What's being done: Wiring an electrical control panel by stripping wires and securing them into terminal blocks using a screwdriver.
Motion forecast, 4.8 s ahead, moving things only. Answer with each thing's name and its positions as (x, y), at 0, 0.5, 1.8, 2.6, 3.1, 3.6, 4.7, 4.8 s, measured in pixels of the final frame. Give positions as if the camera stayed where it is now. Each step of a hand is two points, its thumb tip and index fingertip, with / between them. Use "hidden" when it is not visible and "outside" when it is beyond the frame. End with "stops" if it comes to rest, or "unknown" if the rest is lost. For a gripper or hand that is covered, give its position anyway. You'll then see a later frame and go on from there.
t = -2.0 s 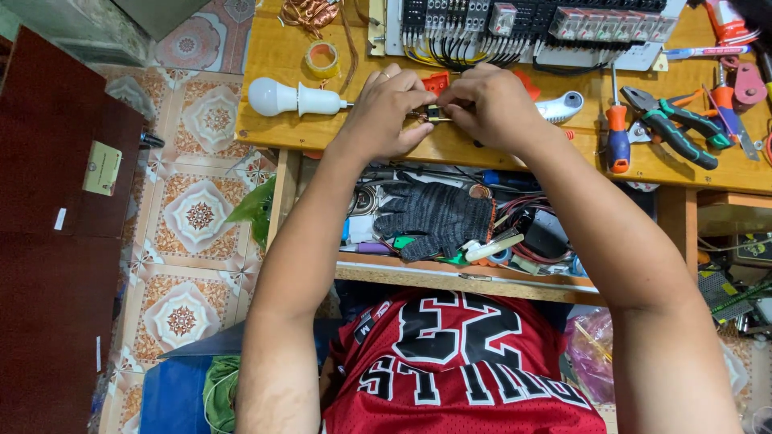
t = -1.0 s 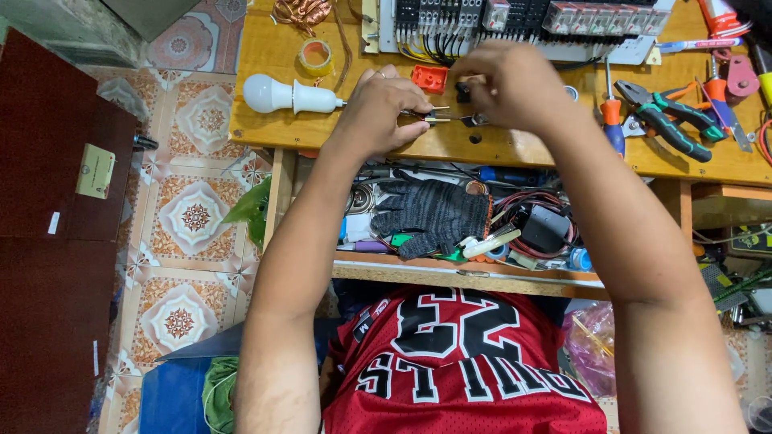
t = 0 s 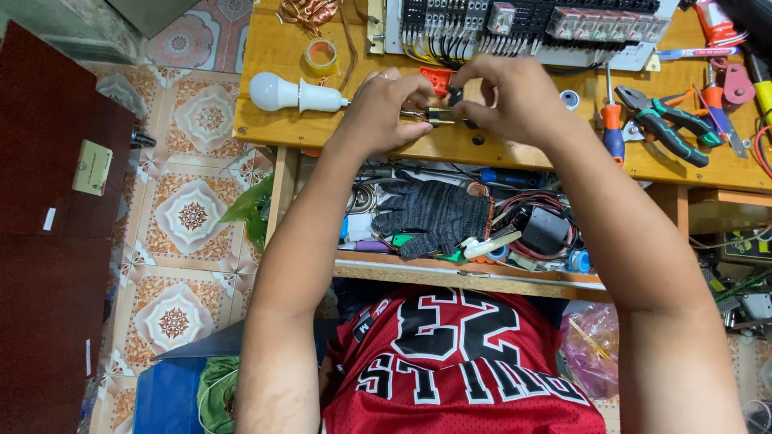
black two-pin plug insert: (433, 116) (432, 117) (434, 117) (437, 120) (435, 117) (442, 93) stops
small black plug cap: (456, 96) (432, 115) (434, 115) (437, 118) (433, 115) hidden hidden hidden
left hand: (424, 126)/(426, 98) (423, 127)/(431, 80) (425, 128)/(433, 93) (415, 122)/(430, 103) (425, 131)/(435, 92) (391, 90)/(387, 89) (383, 78)/(383, 88) (383, 80)/(382, 89)
right hand: (464, 109)/(459, 83) (445, 127)/(436, 110) (444, 131)/(438, 110) (450, 131)/(444, 111) (446, 132)/(442, 111) (450, 105)/(448, 83) (450, 103)/(447, 77) (450, 103)/(445, 77)

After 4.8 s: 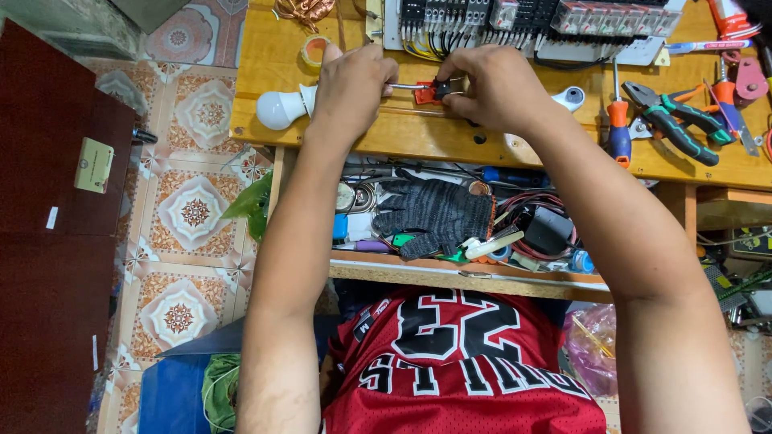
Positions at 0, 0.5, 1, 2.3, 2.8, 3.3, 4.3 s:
orange and blue screwdriver: (618, 117) (618, 117) (618, 117) (596, 133) (754, 83) (515, 70) (478, 75)
black two-pin plug insert: (442, 89) (440, 89) (440, 91) (458, 111) stops
red plug casing half: (427, 93) (427, 93) (422, 94) (455, 129) (445, 126) stops
left hand: (383, 79)/(383, 88) (411, 106)/(411, 66) (442, 107)/(441, 65) (457, 123)/(458, 105) (457, 119)/(457, 101) (452, 119)/(453, 102) (452, 123)/(450, 101)
right hand: (452, 103)/(447, 76) (449, 101)/(445, 78) (455, 95)/(452, 82) (565, 162)/(584, 133) (749, 82)/(746, 77) (514, 39)/(540, 31) (497, 63)/(471, 29)

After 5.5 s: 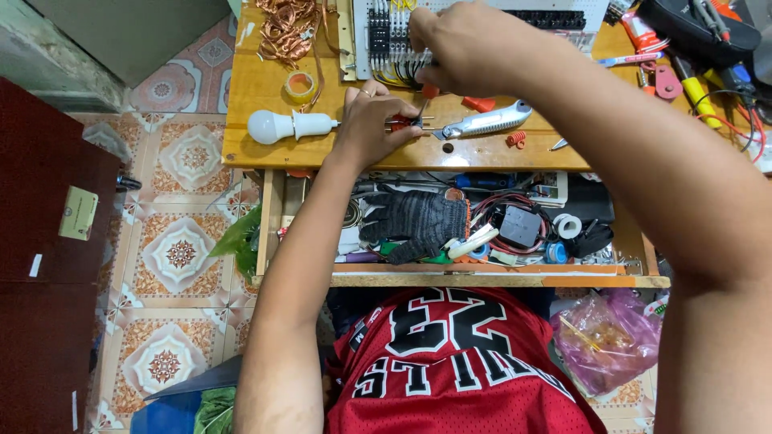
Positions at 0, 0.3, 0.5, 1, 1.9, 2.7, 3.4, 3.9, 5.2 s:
orange and blue screwdriver: (431, 87) (427, 85) (430, 87) (433, 86) (435, 77) (577, 123) (571, 124) (565, 120) (600, 117)
left hand: (417, 135)/(414, 114) (417, 135)/(414, 115) (418, 137)/(414, 115) (416, 133)/(413, 116) (415, 134)/(413, 115) (388, 134)/(393, 111) (381, 125)/(392, 123) (389, 140)/(389, 123) (358, 101)/(357, 102)
right hand: (426, 75)/(428, 41) (434, 82)/(435, 56) (410, 77)/(448, 52) (424, 62)/(460, 60) (433, 64)/(449, 41) (585, 133)/(596, 119) (574, 132)/(583, 119) (568, 126)/(578, 119) (604, 128)/(610, 111)

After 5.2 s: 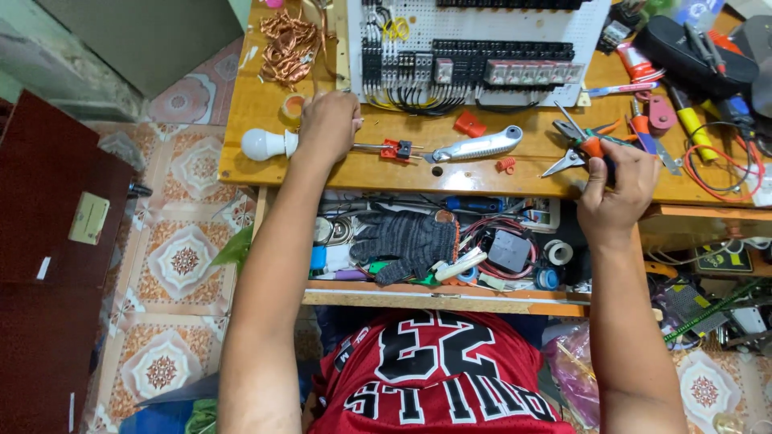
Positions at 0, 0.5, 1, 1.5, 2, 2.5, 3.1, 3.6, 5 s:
orange and blue screwdriver: (591, 146) (550, 142) (448, 173) (468, 191) (456, 177) (458, 179) (455, 181) (456, 162) (430, 128)
left hand: (354, 120)/(352, 121) (376, 123)/(381, 120) (381, 134)/(393, 121) (383, 149)/(387, 105) (363, 132)/(370, 123) (383, 161)/(389, 96) (384, 161)/(391, 107) (378, 146)/(386, 139) (374, 138)/(377, 144)
right hand: (595, 158)/(601, 141) (557, 144)/(582, 128) (406, 146)/(400, 134) (389, 162)/(397, 144) (397, 144)/(401, 129) (395, 152)/(400, 136) (400, 144)/(398, 126) (412, 115)/(409, 112) (390, 137)/(385, 127)

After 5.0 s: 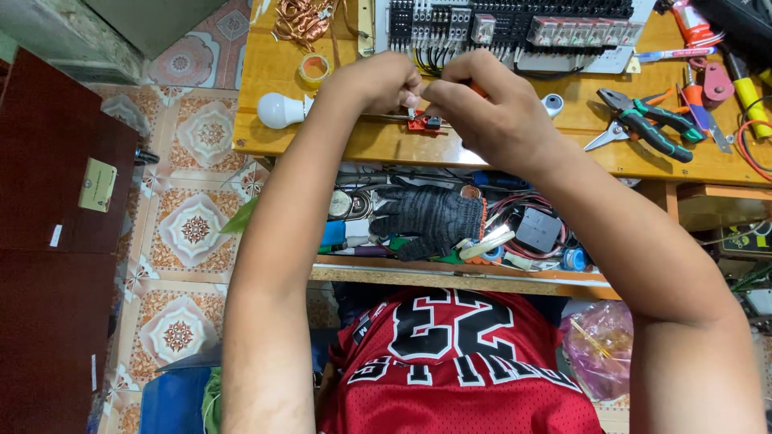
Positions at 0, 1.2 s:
orange and blue screwdriver: (478, 92) (443, 86)
right hand: (430, 101)/(427, 88) (418, 102)/(403, 92)

